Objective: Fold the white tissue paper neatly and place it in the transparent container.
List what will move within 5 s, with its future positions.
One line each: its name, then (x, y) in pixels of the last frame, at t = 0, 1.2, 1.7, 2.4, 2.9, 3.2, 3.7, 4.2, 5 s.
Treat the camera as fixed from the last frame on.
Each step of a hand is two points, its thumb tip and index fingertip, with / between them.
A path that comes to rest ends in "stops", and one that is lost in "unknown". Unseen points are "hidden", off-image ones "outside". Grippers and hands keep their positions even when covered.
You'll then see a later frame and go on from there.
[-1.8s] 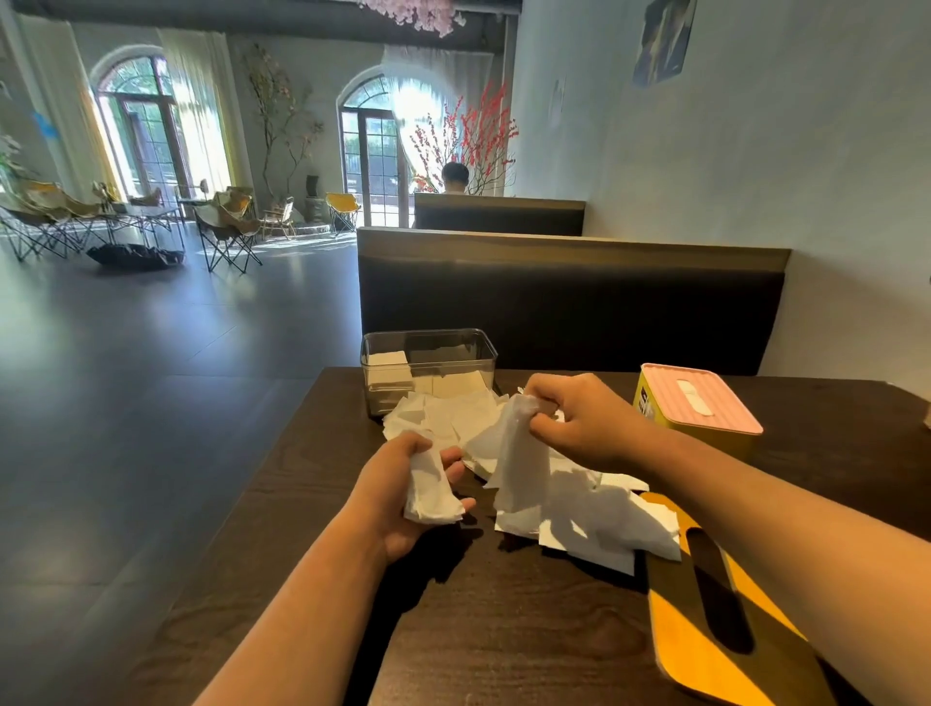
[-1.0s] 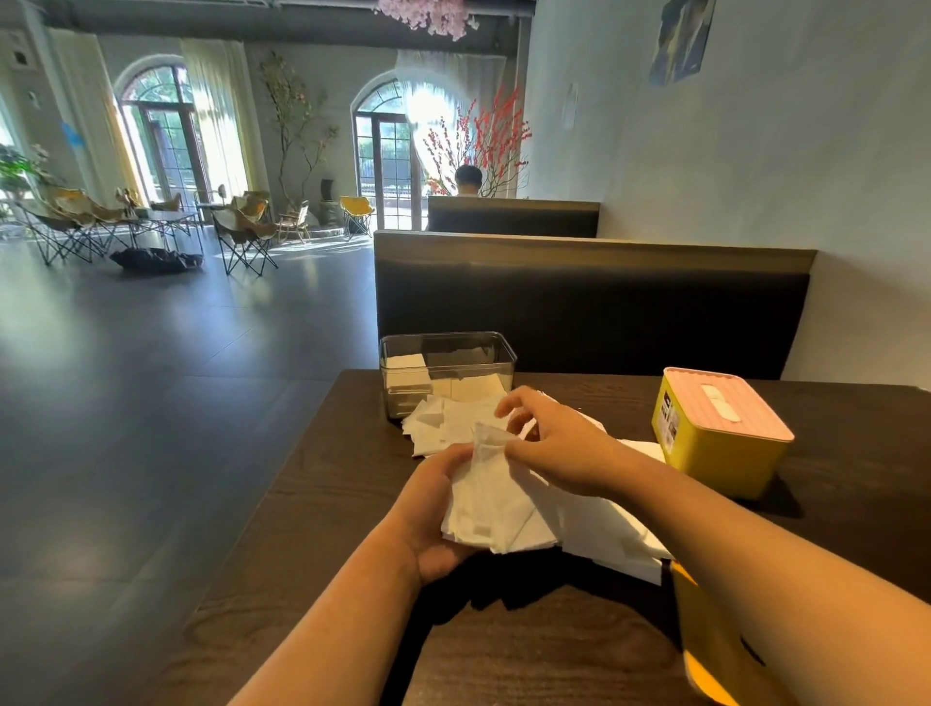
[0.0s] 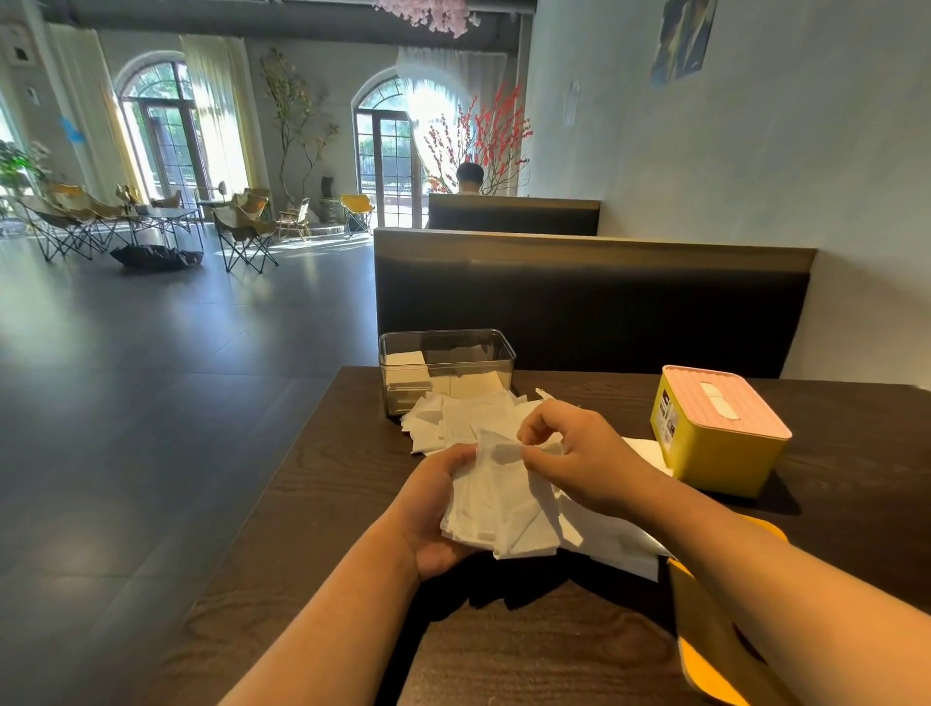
stack of folded white tissues: (477, 505) (462, 486) (456, 475) (461, 479) (477, 501) (471, 497) (458, 477) (462, 478) (474, 499)
white tissue sheet: (519, 498) (506, 475) (532, 460) (542, 466) (508, 498) (519, 478) (528, 476) (529, 479) (542, 493)
left hand: (489, 451)/(516, 456) (462, 439)/(490, 440) (446, 433)/(464, 421) (458, 424)/(481, 418) (489, 439)/(509, 449) (486, 435)/(495, 445) (478, 436)/(480, 424) (489, 441)/(496, 415) (503, 467)/(529, 442)
right hand: (518, 447)/(520, 444) (509, 475)/(504, 476) (545, 468)/(529, 431) (543, 474)/(555, 414) (524, 447)/(518, 452) (547, 435)/(536, 441) (551, 436)/(547, 433) (554, 435)/(548, 434) (546, 441)/(531, 457)

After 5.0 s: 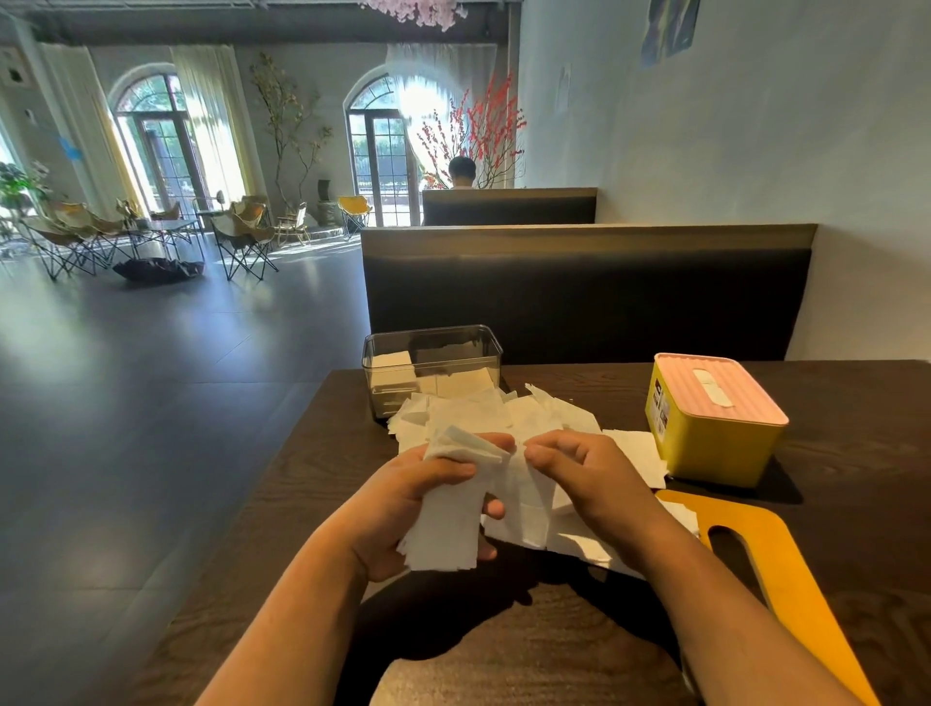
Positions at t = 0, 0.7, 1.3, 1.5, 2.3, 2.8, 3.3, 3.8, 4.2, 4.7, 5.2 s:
stack of folded white tissues: (448, 502) (445, 495) (476, 509) (477, 503) (471, 498) (478, 515) (486, 546) (436, 511) stops
white tissue sheet: (524, 492) (520, 484) (482, 506) (481, 500) hidden hidden hidden hidden hidden hidden hidden
left hand: (477, 468)/(505, 440) (472, 456)/(486, 429) (470, 438)/(504, 461) (455, 423)/(505, 452) (454, 439)/(501, 446) (504, 482)/(515, 460) (496, 538)/(507, 461) (438, 524)/(429, 448) (414, 516)/(415, 442) (421, 517)/(426, 439) (422, 510)/(430, 467)
right hand: (526, 437)/(513, 455) (532, 433)/(517, 458) (494, 472)/(488, 469) (488, 478)/(492, 452) (480, 480)/(468, 456) (468, 474)/(486, 406) (500, 512)/(475, 464) (444, 534)/(445, 459) (462, 515)/(449, 453) (453, 517)/(446, 453) (461, 512)/(452, 464)

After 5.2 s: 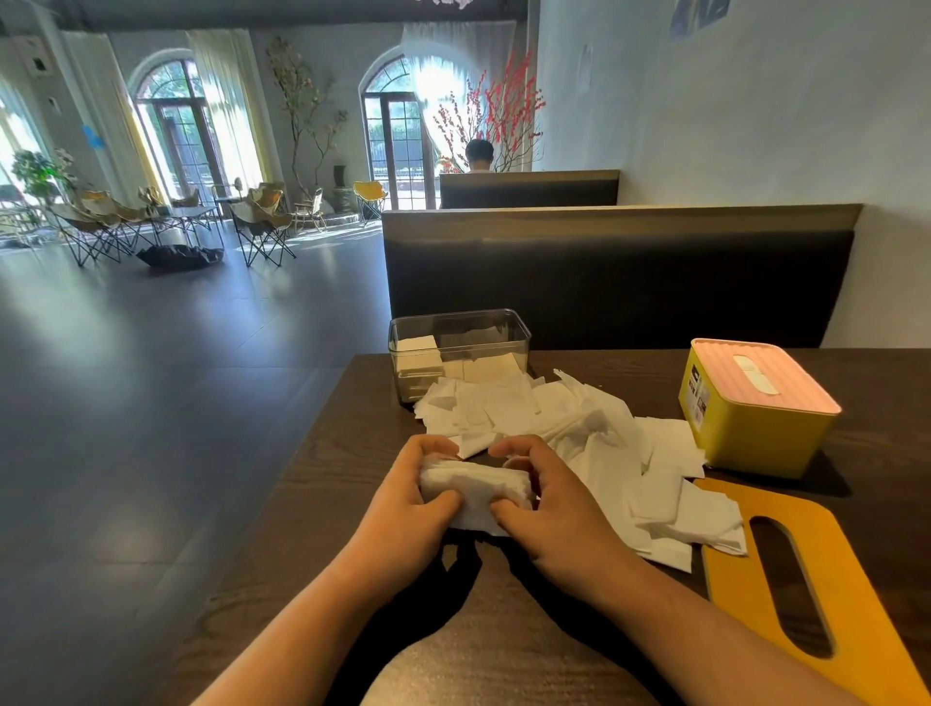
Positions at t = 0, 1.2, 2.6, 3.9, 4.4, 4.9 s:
stack of folded white tissues: (474, 492) (472, 479) (413, 330) (420, 342) stops
left hand: (454, 496)/(463, 453) (445, 486)/(460, 448) (419, 327)/(416, 330) (406, 329)/(412, 319) (438, 336)/(446, 319) (530, 438)/(535, 417)
right hand: (495, 499)/(487, 450) (487, 491)/(488, 469) (420, 337)/(414, 318) (399, 332)/(406, 328) (461, 307)/(455, 316) (610, 397)/(592, 406)

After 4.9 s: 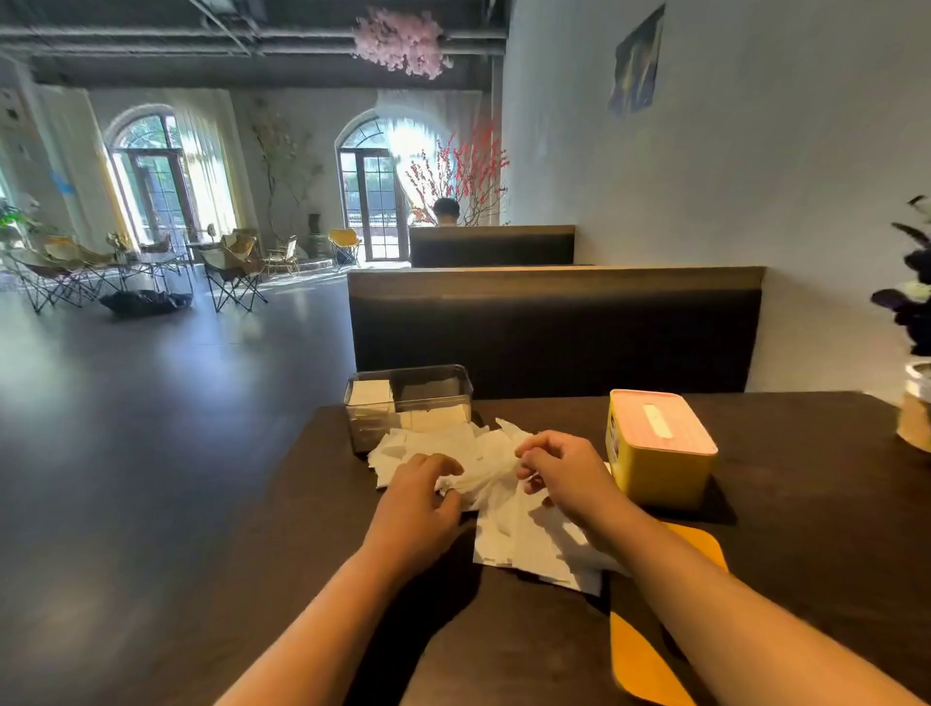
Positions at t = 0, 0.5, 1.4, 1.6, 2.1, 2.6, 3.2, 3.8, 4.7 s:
stack of folded white tissues: hidden (542, 519) (537, 504) (540, 514) (529, 520) (469, 501) (472, 502) (461, 498) (497, 515)
white tissue sheet: hidden hidden hidden hidden hidden (544, 512) (530, 509) (528, 517) (499, 510)
left hand: (462, 486)/(467, 467) (550, 536)/(519, 521) (536, 532)/(539, 523) (526, 521)/(531, 515) (525, 516)/(529, 515) (467, 475)/(499, 474) (480, 484)/(491, 475) (469, 485)/(477, 466) (505, 502)/(518, 482)
right hand: (528, 448)/(514, 456) (565, 485)/(560, 481) (548, 510)/(540, 485) (554, 496)/(551, 486) (546, 499)/(540, 484) (565, 495)/(559, 482) (538, 510)/(529, 470) (536, 489)/(543, 487) (525, 449)/(522, 425)

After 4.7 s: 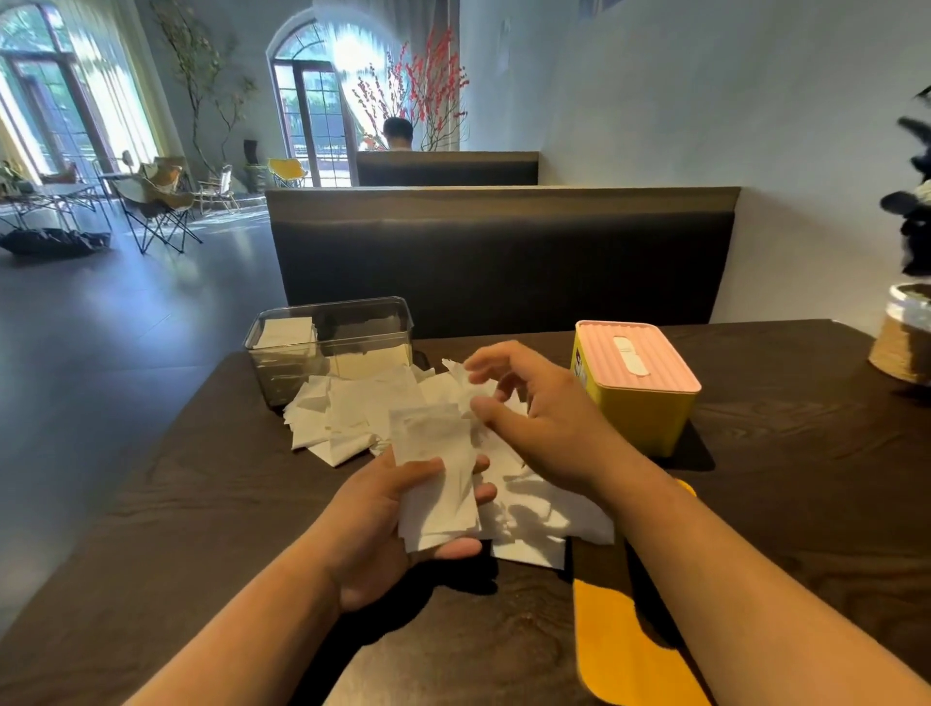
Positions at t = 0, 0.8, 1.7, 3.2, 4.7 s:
stack of folded white tissues: (435, 476) (431, 481) (421, 474) (356, 449) (366, 462)
long white tissue sheet: (567, 509) (545, 504) (540, 439) (463, 359) (418, 495)
left hand: (445, 459)/(463, 433) (441, 465)/(458, 439) (426, 458)/(442, 433) (357, 430)/(352, 403) (368, 426)/(400, 425)
right hand: (470, 392)/(465, 361) (543, 522)/(557, 477) (552, 421)/(556, 362) (479, 300)/(471, 259) (389, 367)/(388, 348)

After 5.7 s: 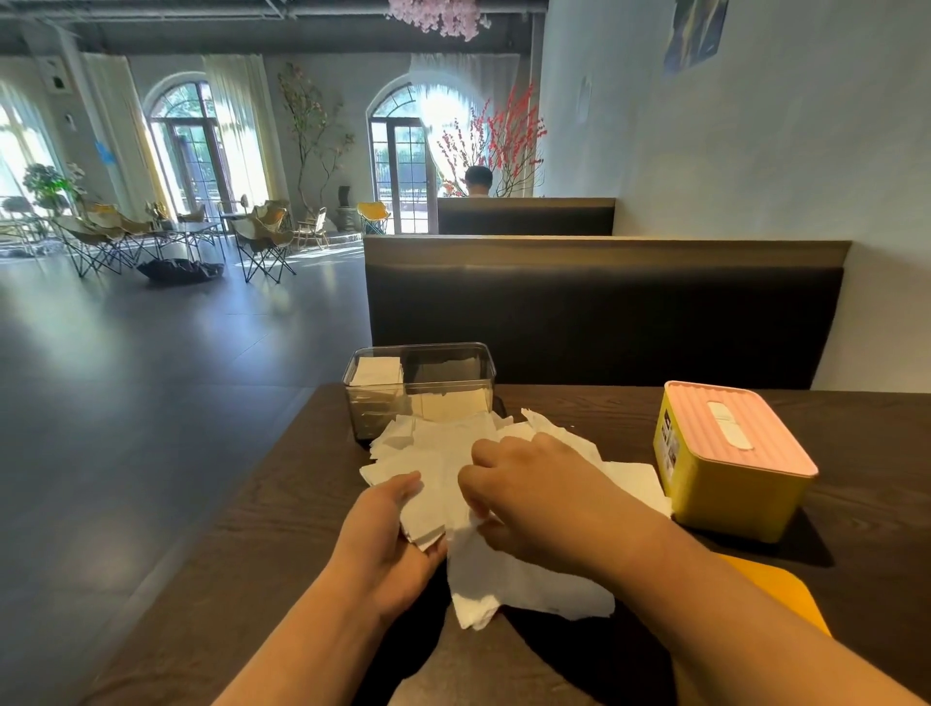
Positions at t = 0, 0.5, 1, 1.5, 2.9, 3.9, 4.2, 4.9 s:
stack of folded white tissues: (426, 502) (444, 493) (465, 528) (446, 516) (476, 543) (458, 513) stops
long white tissue sheet: (473, 553) (506, 559) (476, 521) (450, 516) hidden hidden hidden hidden
white tissue sheet: hidden hidden (561, 567) (561, 567) (496, 541) (468, 510) stops
white tissue sheet: hidden hidden hidden hidden (561, 558) (561, 558) (537, 542) (578, 502)
left hand: (424, 486)/(442, 470) (438, 469)/(440, 437) (444, 446)/(504, 475) (442, 474)/(461, 467) (484, 471)/(513, 483) (475, 498)/(488, 466) (471, 496)/(485, 468) (476, 498)/(490, 455)
right hand: (467, 521)/(453, 488) (505, 509)/(492, 487) (472, 478)/(460, 439) (548, 540)/(527, 509) (485, 488)/(465, 462) (547, 550)/(575, 531) (528, 567)/(544, 543) (537, 471)/(543, 463)

